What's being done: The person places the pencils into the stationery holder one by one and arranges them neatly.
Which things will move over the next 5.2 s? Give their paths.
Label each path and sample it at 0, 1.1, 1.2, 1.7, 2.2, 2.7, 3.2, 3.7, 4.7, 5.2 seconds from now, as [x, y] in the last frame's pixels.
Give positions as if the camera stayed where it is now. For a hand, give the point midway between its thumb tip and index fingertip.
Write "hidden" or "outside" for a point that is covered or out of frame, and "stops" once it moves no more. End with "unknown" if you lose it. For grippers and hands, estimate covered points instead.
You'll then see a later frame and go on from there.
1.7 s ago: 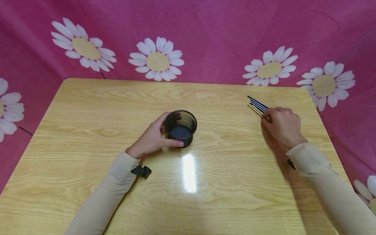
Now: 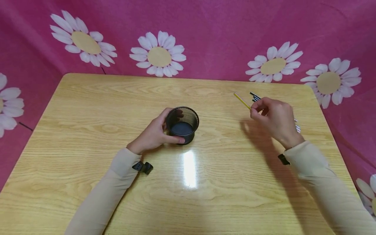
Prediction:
yellow pencil: [251, 110] [225, 100] [223, 99] [205, 92] [187, 91] [177, 103] [175, 108] [173, 112] [173, 115] [172, 116]
right hand: [253, 110] [228, 100] [225, 99] [209, 93] [192, 93] [181, 103] [179, 108] [177, 111] [177, 115] [176, 115]

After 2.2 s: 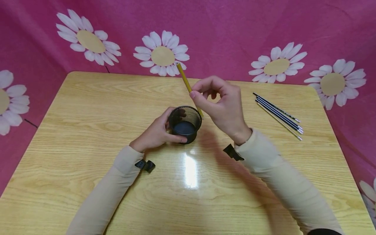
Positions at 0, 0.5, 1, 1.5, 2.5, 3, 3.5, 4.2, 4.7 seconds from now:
yellow pencil: [190, 91] [180, 102] [178, 108] [176, 111] [176, 115] stops
right hand: [195, 93] [184, 102] [182, 107] [180, 110] [180, 114] [179, 114] [193, 109] [238, 110] [262, 110]

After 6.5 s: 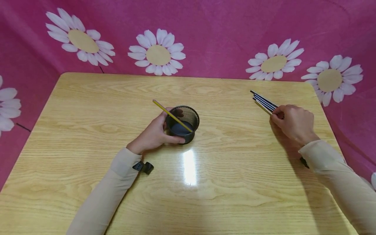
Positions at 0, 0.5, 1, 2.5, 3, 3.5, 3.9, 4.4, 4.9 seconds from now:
yellow pencil: [272, 115] [271, 110] [264, 106] [214, 103] [198, 100] [185, 94] [179, 94] [172, 105] [171, 111]
right hand: [272, 115] [271, 108] [264, 105] [217, 103] [203, 103] [191, 96] [184, 96] [178, 105] [176, 112]

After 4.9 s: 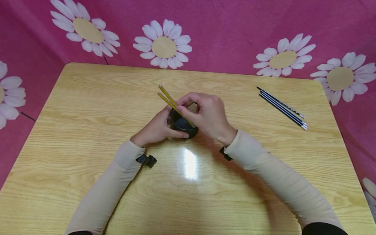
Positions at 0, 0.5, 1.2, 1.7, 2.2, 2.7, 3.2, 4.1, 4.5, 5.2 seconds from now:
right hand: [182, 106] [180, 109] [181, 111] [181, 112] [181, 113] [184, 109] [205, 98] [229, 100] [237, 103] [255, 104]

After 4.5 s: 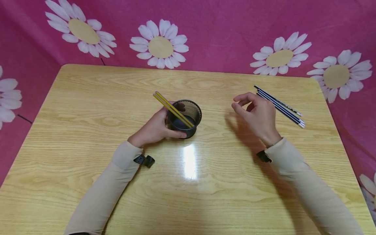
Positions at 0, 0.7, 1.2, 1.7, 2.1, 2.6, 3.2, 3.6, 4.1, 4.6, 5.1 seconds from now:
dark blue striped pencil: [280, 110] [280, 110] [280, 110] [280, 110] [280, 110] [275, 107] [275, 107] [275, 107] [274, 108] [266, 105] [254, 101]
right hand: [234, 102] [252, 103] [268, 102] [275, 102] [275, 104] [276, 107] [276, 108] [277, 109] [275, 109] [268, 106] [256, 103]

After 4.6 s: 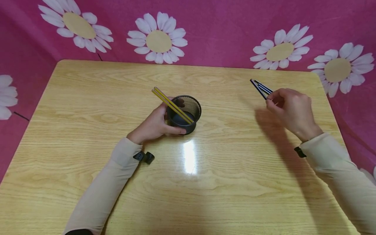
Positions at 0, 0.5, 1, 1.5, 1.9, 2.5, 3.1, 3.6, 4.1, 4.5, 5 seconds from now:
dark blue striped pencil: [267, 101] [253, 98] [237, 94] [227, 92] [215, 88] [201, 86] [180, 91] [175, 99] [172, 103] [170, 104] [168, 105]
right hand: [268, 101] [256, 99] [245, 97] [235, 95] [222, 93] [208, 93] [187, 96] [182, 102] [179, 105] [176, 106] [176, 108]

